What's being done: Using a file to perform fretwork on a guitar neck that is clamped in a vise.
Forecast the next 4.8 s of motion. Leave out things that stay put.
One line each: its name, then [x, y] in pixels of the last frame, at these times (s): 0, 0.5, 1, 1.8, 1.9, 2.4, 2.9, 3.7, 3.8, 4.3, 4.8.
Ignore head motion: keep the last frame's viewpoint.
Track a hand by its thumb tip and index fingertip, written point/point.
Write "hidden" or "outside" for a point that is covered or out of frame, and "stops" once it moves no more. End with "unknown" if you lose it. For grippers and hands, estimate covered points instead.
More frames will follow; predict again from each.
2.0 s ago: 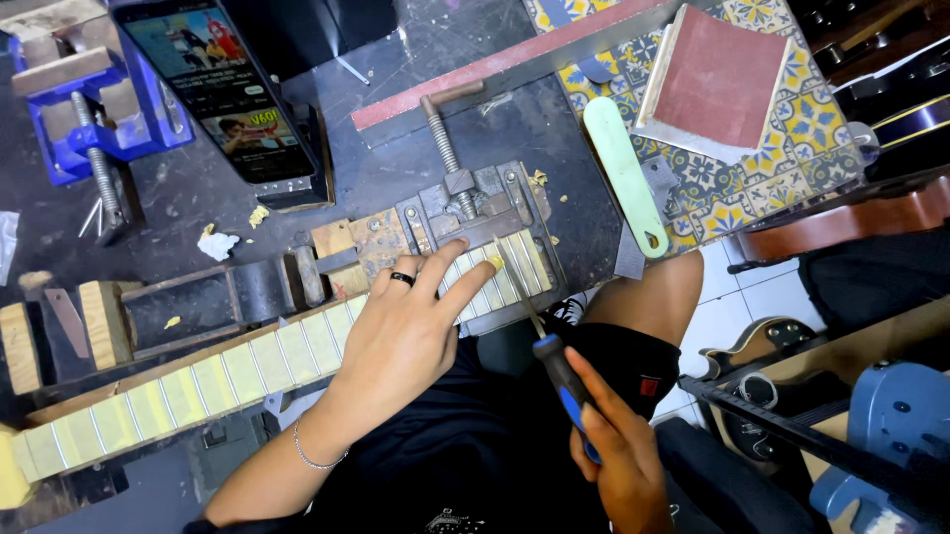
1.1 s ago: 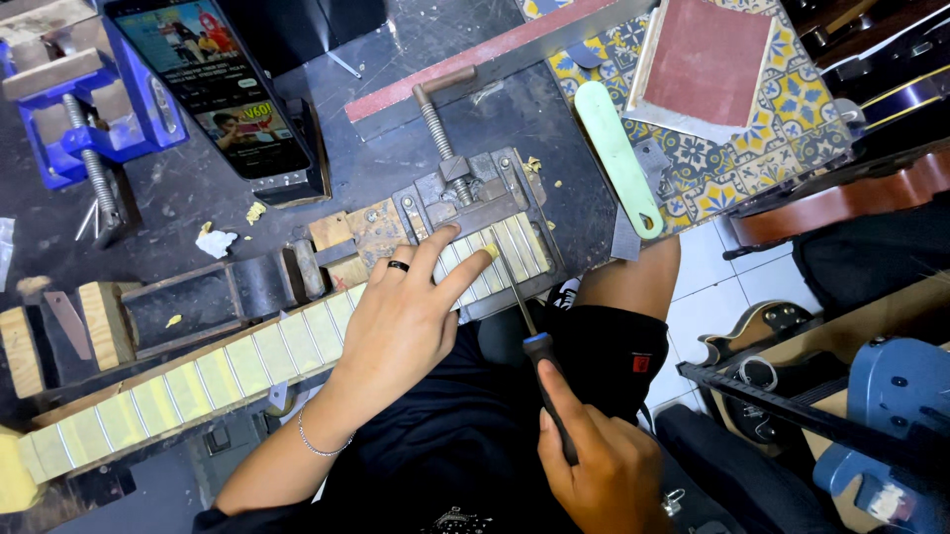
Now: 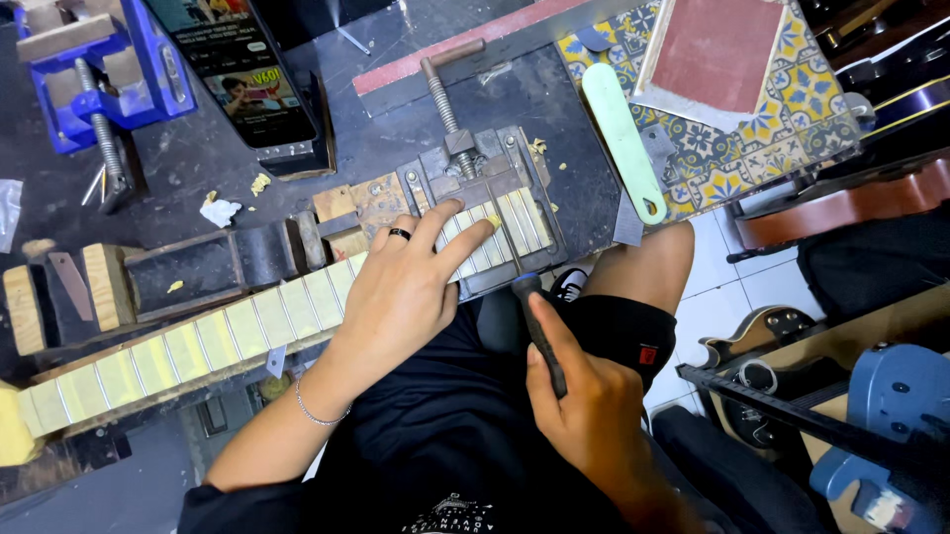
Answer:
metal file with black and blue handle: [527, 288] [526, 287] [540, 316] [541, 315] [539, 313] [538, 313] [528, 285] [546, 326] [531, 290] stops
left hand: [442, 282]/[485, 224] [440, 281]/[486, 225] [438, 274]/[485, 222] [436, 268]/[484, 221] [438, 269]/[483, 220] [438, 273]/[486, 221] [436, 273]/[485, 218] [442, 263]/[489, 230] [438, 267]/[489, 230] stops
right hand: [535, 350]/[537, 300] [537, 356]/[538, 303] [553, 383]/[557, 338] [553, 384]/[556, 336] [552, 381]/[555, 333] [550, 379]/[554, 332] [539, 353]/[539, 300] [560, 394]/[561, 348] [542, 355]/[543, 306] stops

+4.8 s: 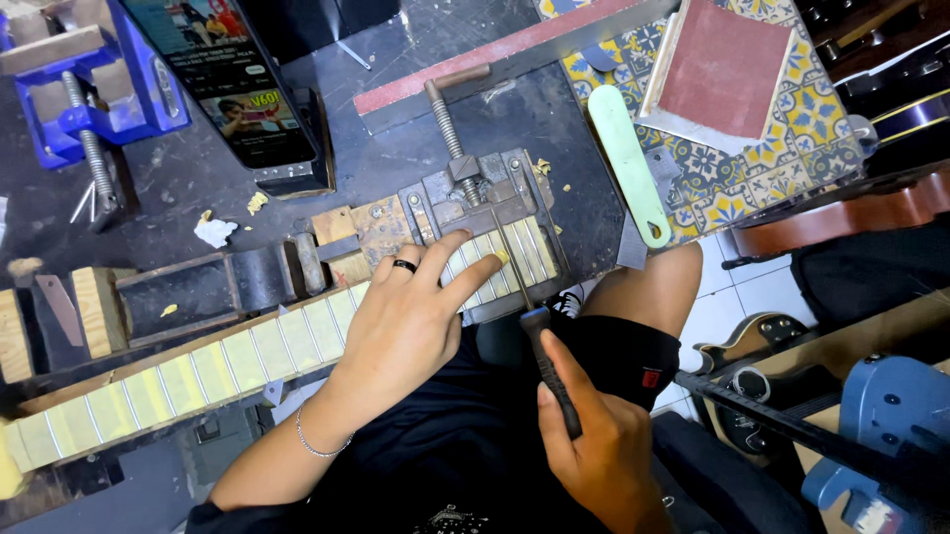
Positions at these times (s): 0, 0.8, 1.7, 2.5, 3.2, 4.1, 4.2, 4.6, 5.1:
metal file with black and blue handle: [534, 319] [550, 362] [551, 370] [534, 326] [544, 353] [536, 330] [547, 359] [547, 357] [562, 339]
left hand: [439, 306]/[492, 260] [442, 299]/[497, 273] [439, 313]/[496, 275] [437, 316]/[496, 275] [448, 318]/[498, 286] stops
right hand: [547, 389]/[549, 339] [563, 430]/[566, 386] [562, 438]/[567, 396] [541, 389]/[546, 343] [555, 419]/[558, 374] [544, 397]/[550, 347] [558, 427]/[561, 380] [559, 426]/[562, 377] [572, 417]/[581, 364]

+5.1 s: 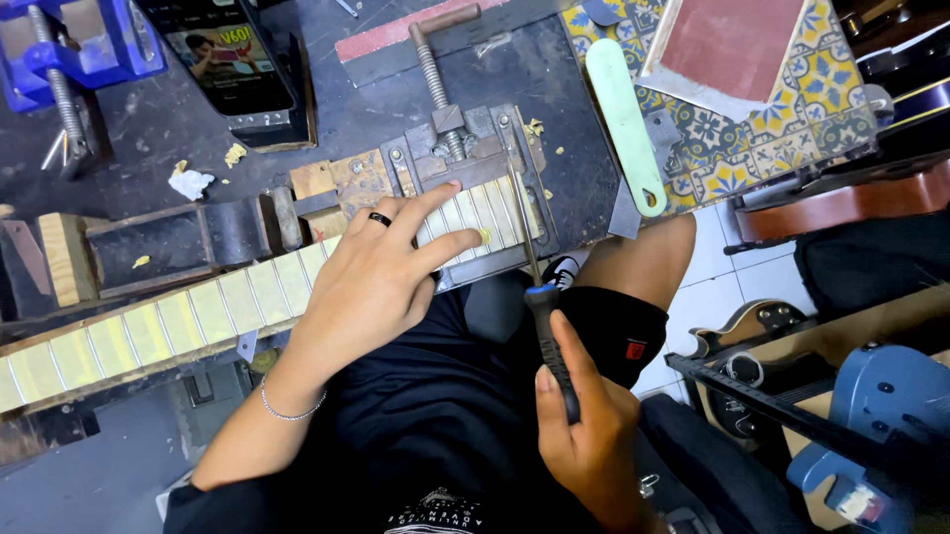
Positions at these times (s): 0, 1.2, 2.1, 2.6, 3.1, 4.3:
metal file with black and blue handle: [540, 297] [519, 303] [528, 332] [537, 358] [538, 359] [528, 341]
left hand: [418, 268]/[470, 236] [426, 263]/[477, 238] [423, 269]/[476, 238] [420, 265]/[478, 255] stops
right hand: [547, 377]/[559, 323] [526, 371]/[532, 321] [536, 400]/[542, 354] [546, 423]/[553, 381] [544, 426]/[552, 384] [530, 404]/[536, 366]

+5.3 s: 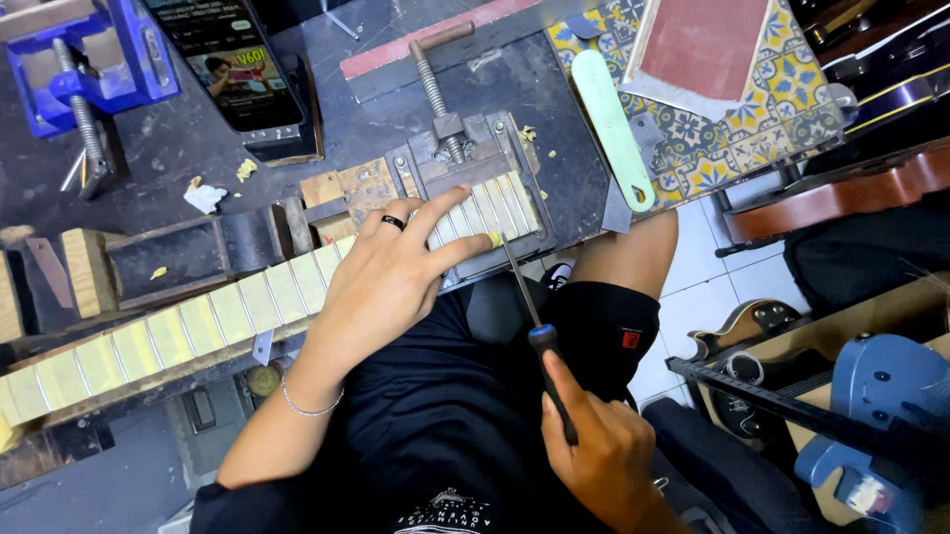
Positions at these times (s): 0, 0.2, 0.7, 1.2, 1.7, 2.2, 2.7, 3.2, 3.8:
metal file with black and blue handle: [542, 335] [524, 293] [548, 331] [546, 301] [532, 312] [540, 324] [549, 341] [549, 341] [547, 333]
right hand: [550, 395]/[550, 357] [529, 349]/[530, 310] [582, 392]/[567, 341] [586, 357]/[567, 310] [551, 377]/[551, 328] [559, 388]/[552, 341] [572, 402]/[564, 353] [574, 404]/[564, 356] [568, 398]/[561, 349]

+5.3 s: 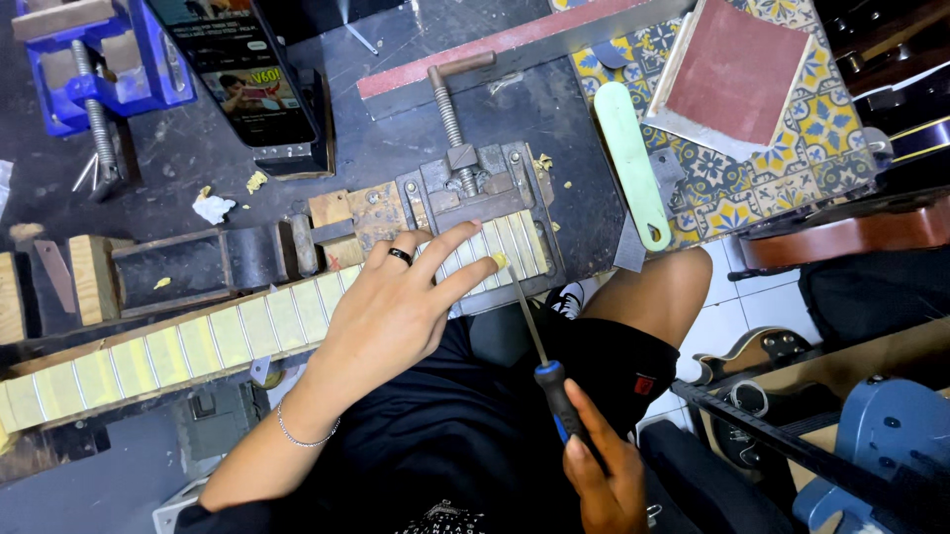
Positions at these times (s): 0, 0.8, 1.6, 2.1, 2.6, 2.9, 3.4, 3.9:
metal file with black and blue handle: [549, 374] [532, 332] [545, 318] [532, 326] [488, 366] [489, 373] [504, 370] [491, 373]
left hand: [430, 293]/[488, 262] [438, 289]/[486, 258] [439, 291]/[480, 253] [445, 291]/[448, 250] [482, 352]/[494, 355] [466, 343]/[486, 328] [394, 262]/[426, 255] [461, 319]/[465, 330]
right hand: [573, 443]/[562, 385] [554, 398]/[549, 343] [576, 388]/[568, 329] [566, 400]/[557, 335] [550, 437]/[517, 368] [554, 429]/[512, 367] [562, 430]/[528, 371] [549, 421]/[518, 368]

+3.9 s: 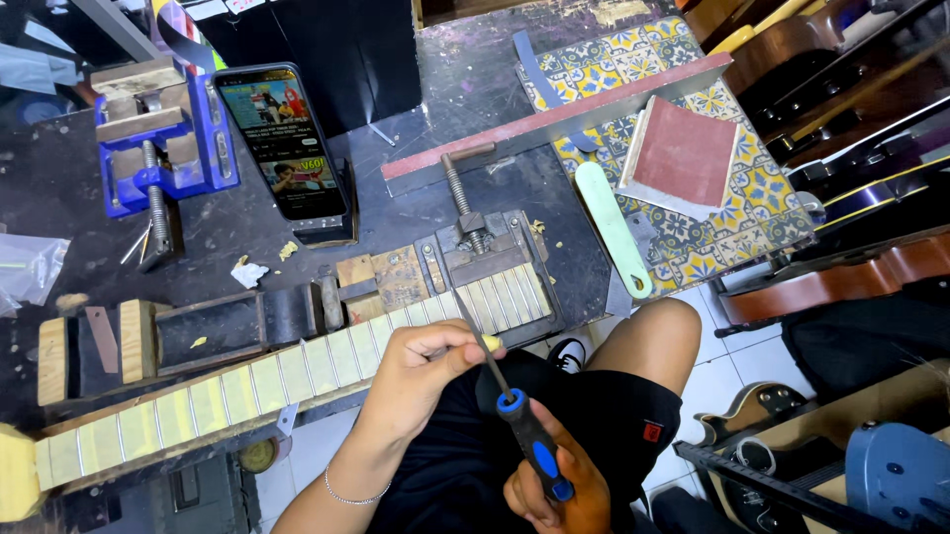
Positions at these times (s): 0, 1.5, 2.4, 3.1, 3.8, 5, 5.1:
metal file with black and blue handle: [511, 402] [505, 399] [515, 413] [512, 427] [505, 424] [497, 429] [495, 430]
left hand: [486, 349]/[489, 359] [503, 383]/[500, 386] [474, 366]/[494, 322] [379, 294]/[376, 268] [486, 404]/[493, 398] [455, 376]/[466, 374] [444, 367]/[458, 365]
right hand: [564, 450]/[531, 402] [536, 473]/[529, 411] [555, 484]/[541, 427] [560, 494]/[544, 438] [571, 464]/[530, 420] [568, 476]/[523, 426] [569, 480]/[520, 426]

